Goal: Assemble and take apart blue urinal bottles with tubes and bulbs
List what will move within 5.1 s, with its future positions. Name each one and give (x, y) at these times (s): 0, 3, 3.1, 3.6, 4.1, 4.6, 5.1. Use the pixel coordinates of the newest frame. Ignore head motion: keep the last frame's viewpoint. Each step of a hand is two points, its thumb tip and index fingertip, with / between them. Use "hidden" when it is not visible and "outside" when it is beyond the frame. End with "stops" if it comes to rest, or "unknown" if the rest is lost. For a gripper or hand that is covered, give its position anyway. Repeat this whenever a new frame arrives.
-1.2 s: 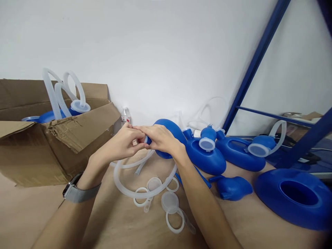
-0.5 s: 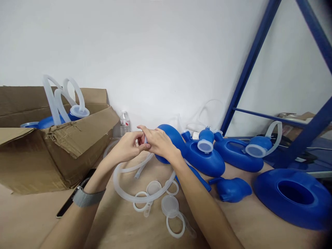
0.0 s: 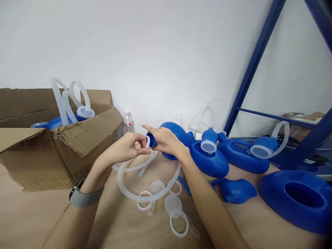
blue urinal bottle: (174, 139) (173, 133) (173, 135) (174, 134) (174, 137) (172, 127) (173, 135)
long translucent tube: (145, 199) (147, 197) (146, 194) (150, 194) (159, 179) (146, 153) (145, 161)
left hand: (150, 151)/(141, 151) (124, 159)/(120, 160) (127, 154)/(124, 155) (136, 155)/(133, 150) (157, 186)/(158, 180) (140, 157)/(143, 153) (141, 166)/(138, 165)
right hand: (150, 145)/(141, 126) (172, 130)/(180, 124) (172, 132)/(179, 127) (172, 132)/(178, 125) (172, 132)/(176, 126) (175, 122)/(181, 117) (172, 128)/(179, 123)

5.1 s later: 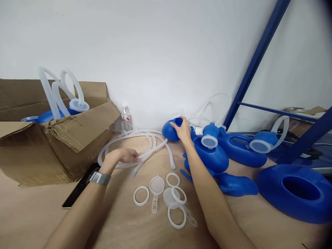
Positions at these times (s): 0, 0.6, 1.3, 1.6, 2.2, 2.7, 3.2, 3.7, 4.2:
long translucent tube: (144, 156) (135, 168) (139, 158) (132, 163) (128, 173) stops
left hand: (139, 160)/(137, 160) (170, 168)/(166, 163) (145, 149)/(140, 153) (155, 162)/(151, 162) (167, 166)/(164, 164) (158, 162)/(163, 160) (192, 166)/(197, 158) (212, 146)/(199, 132) (208, 147)/(201, 137)
right hand: (171, 122)/(178, 117) (168, 121)/(174, 115) (169, 128)/(173, 120) (166, 135)/(170, 125) (198, 133)/(208, 126) (203, 131)/(212, 123) (209, 133)/(215, 124) unknown

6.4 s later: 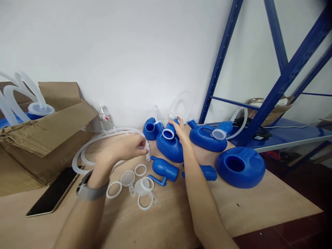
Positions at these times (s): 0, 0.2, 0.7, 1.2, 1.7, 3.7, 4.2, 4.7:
translucent lid with tab: (146, 147) (139, 154) (120, 173) (97, 196) (97, 196) hidden hidden hidden
white plastic ring: (168, 134) (168, 134) (168, 134) (168, 133) (166, 137) (118, 189) stops
left hand: (146, 151)/(140, 150) (122, 171)/(114, 174) (117, 179)/(119, 182) (173, 137)/(170, 138) (168, 141)/(166, 146) unknown
right hand: (169, 120)/(176, 116) (169, 120)/(176, 116) (170, 122)/(177, 116) (170, 121)/(177, 116) (169, 122)/(177, 115) (164, 126)/(167, 122) stops

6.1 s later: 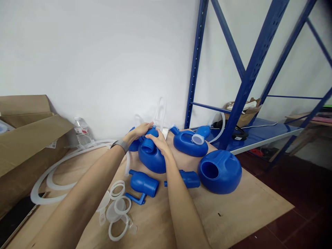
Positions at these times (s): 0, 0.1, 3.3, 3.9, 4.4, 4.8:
long translucent tube: hidden (162, 100) hidden (159, 92) (155, 96) (128, 101)

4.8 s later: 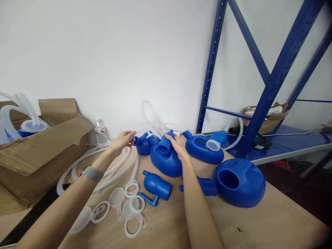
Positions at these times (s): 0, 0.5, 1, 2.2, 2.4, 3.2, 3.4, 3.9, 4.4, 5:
blue bulb receiver with handle: (166, 143) (165, 143) (165, 144) (109, 190) (110, 191) (114, 195) stops
long translucent tube: (145, 105) (142, 121) (148, 122) (148, 122) (148, 122) (148, 122) (154, 122) (156, 123) (153, 126) (138, 127)
left hand: (138, 131)/(138, 134) (136, 154)/(136, 152) (170, 152)/(164, 135) (105, 173)/(108, 177) unknown
right hand: (166, 134)/(170, 132) (167, 134)/(174, 129) (169, 134)/(171, 130) (159, 140)/(159, 136) (154, 142)/(154, 136) (160, 138)/(159, 138) (157, 135)/(159, 136) (153, 145)/(157, 143) stops

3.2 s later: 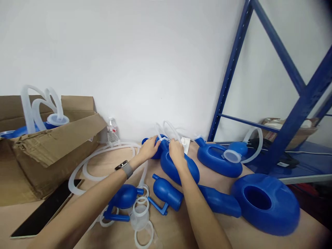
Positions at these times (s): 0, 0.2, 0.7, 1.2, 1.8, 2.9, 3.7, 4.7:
long translucent tube: (168, 125) (171, 126) (172, 127) (167, 130) (151, 129) (122, 145) (142, 149) (136, 148)
left hand: (159, 141)/(158, 136) (164, 139)/(163, 138) (164, 137)/(161, 139) (158, 137)/(153, 136) (146, 123)/(148, 128) (117, 140)/(118, 138) (163, 142)/(157, 147) (151, 201)/(147, 199)
right hand: (172, 143)/(171, 143) (170, 139)/(171, 141) (164, 149)/(168, 147) (163, 151)/(167, 149) (163, 151)/(167, 148) (163, 151)/(167, 147) (160, 156)/(162, 146) (160, 160)/(159, 146)

